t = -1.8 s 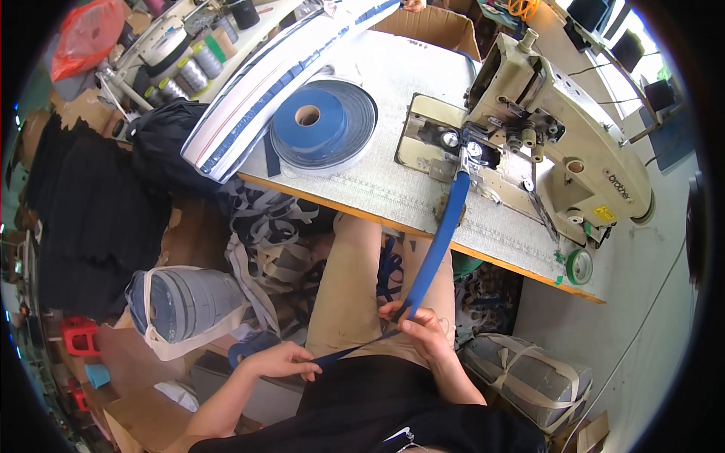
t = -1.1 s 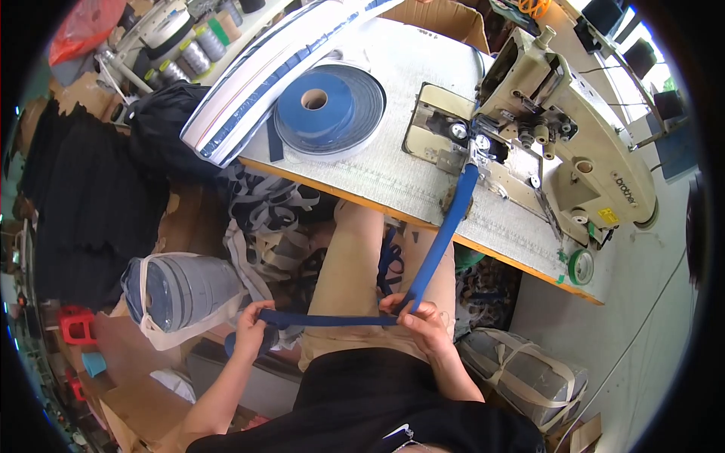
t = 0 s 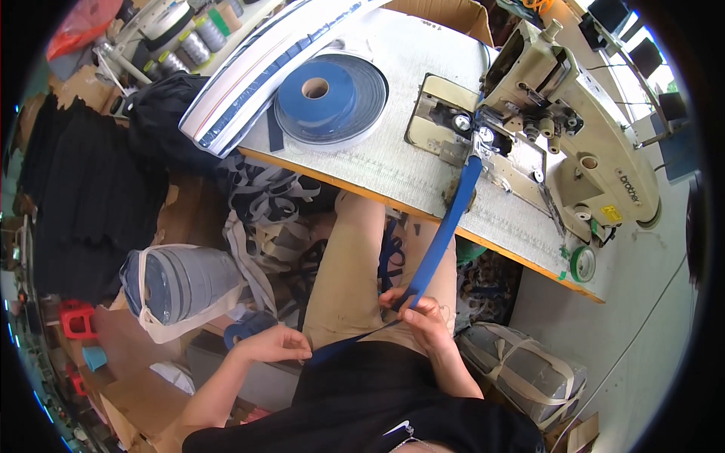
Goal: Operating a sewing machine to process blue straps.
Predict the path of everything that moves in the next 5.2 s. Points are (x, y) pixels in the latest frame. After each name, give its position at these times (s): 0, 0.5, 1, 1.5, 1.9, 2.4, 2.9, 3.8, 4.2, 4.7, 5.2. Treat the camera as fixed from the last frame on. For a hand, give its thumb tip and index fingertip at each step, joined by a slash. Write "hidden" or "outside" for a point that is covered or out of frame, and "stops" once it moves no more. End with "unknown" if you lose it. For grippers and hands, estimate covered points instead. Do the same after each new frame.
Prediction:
blue strap: (432, 263) (429, 262) (417, 259) (415, 259) (420, 262) (421, 262) (422, 262) (406, 251) (413, 254) (419, 259) (425, 259)
left hand: (308, 359)/(310, 358) (321, 357)/(328, 352) (297, 362)/(299, 366) (292, 368)/(292, 367) (316, 362)/(318, 364) (313, 357)/(316, 359) (309, 357)/(314, 358) (296, 355)/(299, 356) (300, 356)/(303, 359) (296, 361)/(298, 364) (302, 360)/(303, 364)
right hand: (404, 315)/(399, 317) (400, 316)/(392, 320) (390, 316)/(380, 310) (392, 317)/(388, 320) (393, 317)/(383, 309) (392, 316)/(384, 312) (393, 316)/(386, 315) (387, 315)/(383, 316) (392, 315)/(379, 303) (393, 315)/(390, 317) (394, 316)/(390, 317)

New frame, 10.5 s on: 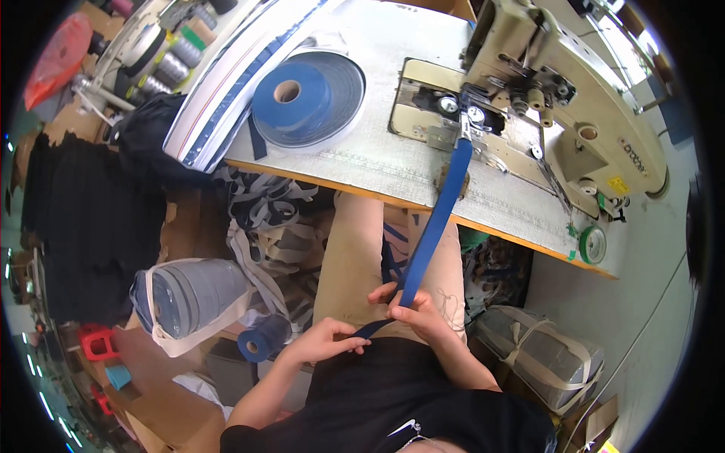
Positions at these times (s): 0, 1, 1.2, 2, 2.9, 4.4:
left hand: (362, 343)/(366, 346) (385, 320)/(389, 323) (385, 318)/(389, 320) (359, 325)/(358, 331) (334, 332)/(333, 337) (328, 324)/(330, 322)
right hand: (393, 312)/(391, 315) (402, 292)/(388, 297) (403, 294)/(392, 296) (413, 293)/(406, 293) (411, 299)/(406, 298) (399, 307)/(391, 306)

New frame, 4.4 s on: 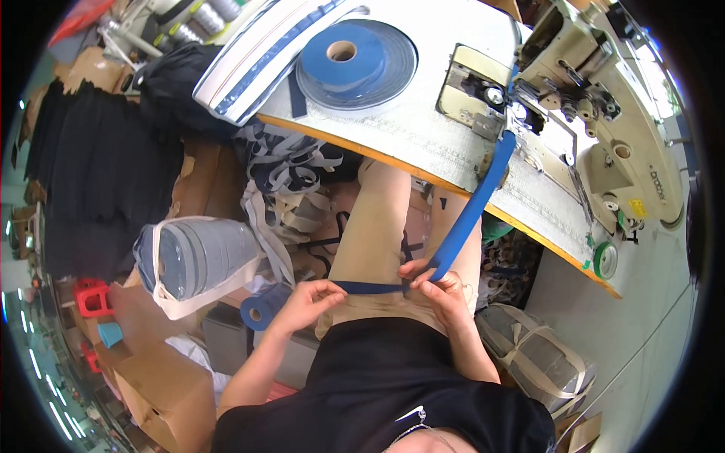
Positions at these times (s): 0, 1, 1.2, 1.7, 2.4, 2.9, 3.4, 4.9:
blue strap: (454, 241) (417, 220) (413, 220) (408, 221) (414, 206) (429, 214) (426, 215) (445, 225)
left hand: (342, 297)/(344, 296) (289, 318)/(291, 317) (290, 323)/(291, 321) (315, 339)/(319, 336) (348, 321)/(351, 323) (351, 318)/(358, 322) (340, 323)/(346, 323) (342, 326)/(341, 326)
right hand: (421, 287)/(413, 285) (424, 300)/(412, 301) (421, 301)/(407, 300) (398, 303)/(381, 291) (394, 302)/(374, 287) (403, 301)/(392, 298) (402, 298)/(393, 297) (410, 301)/(407, 301)

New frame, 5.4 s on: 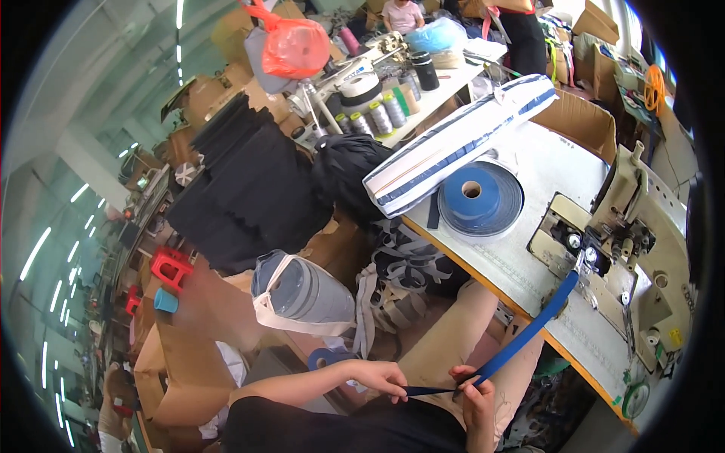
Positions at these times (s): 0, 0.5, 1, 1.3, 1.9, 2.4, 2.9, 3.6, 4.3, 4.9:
blue strap: (517, 345) (518, 347) (513, 348) (514, 346) (510, 345) (510, 345) (516, 351) (496, 359) (504, 354) (508, 343)
left hand: (403, 395)/(404, 399) (402, 396)/(403, 401) (402, 396)/(401, 400) (403, 396)/(401, 400) (400, 394)/(399, 398) (400, 393)/(400, 397) (411, 394)/(410, 397) (407, 393)/(405, 398) (401, 397)/(401, 402) (423, 395)/(426, 401)
right hand: (468, 388)/(461, 388) (467, 389)/(462, 388) (466, 390)/(460, 389) (464, 388)/(459, 387) (460, 387)/(457, 386) (463, 386)/(459, 385) (475, 386)/(471, 385) (477, 377)/(470, 381) (480, 373)/(472, 369) (487, 369)/(480, 359)

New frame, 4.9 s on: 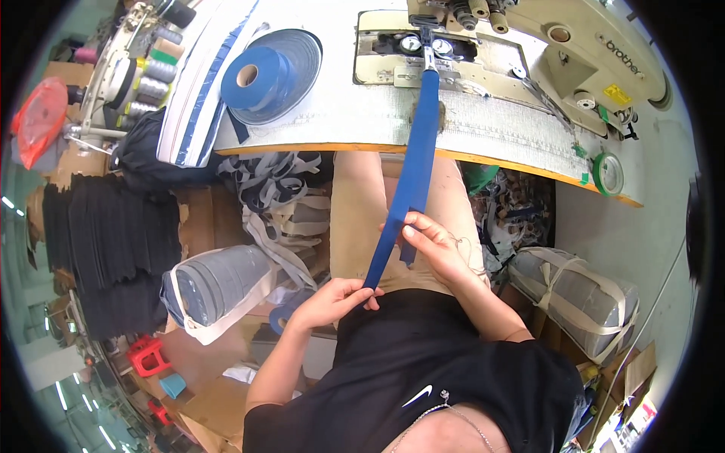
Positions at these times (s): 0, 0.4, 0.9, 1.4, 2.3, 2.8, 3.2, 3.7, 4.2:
blue strap: (412, 187) (415, 177) (423, 177) (424, 161) (419, 144) (414, 144) (421, 143) (425, 141) (434, 135)
metal thread snips: (547, 100) (547, 100) (547, 100) (547, 100) (547, 96) (490, 166) (434, 168) (424, 169) (433, 166)
left hand: (371, 293)/(381, 294) (389, 279)/(400, 281) (418, 245)/(432, 250) (422, 214)/(436, 218) (405, 171)/(413, 178) (398, 165)/(411, 177) (416, 178)/(422, 178) (419, 178)/(424, 180) (432, 176)/(435, 186)
right hand: (408, 228)/(393, 223) (421, 199)/(400, 194) (425, 166)/(404, 152) (435, 154)/(414, 142) (553, 111)/(556, 102) (496, 162)/(480, 181) (440, 166)/(448, 196) (430, 168)/(444, 195) (440, 165)/(454, 193)

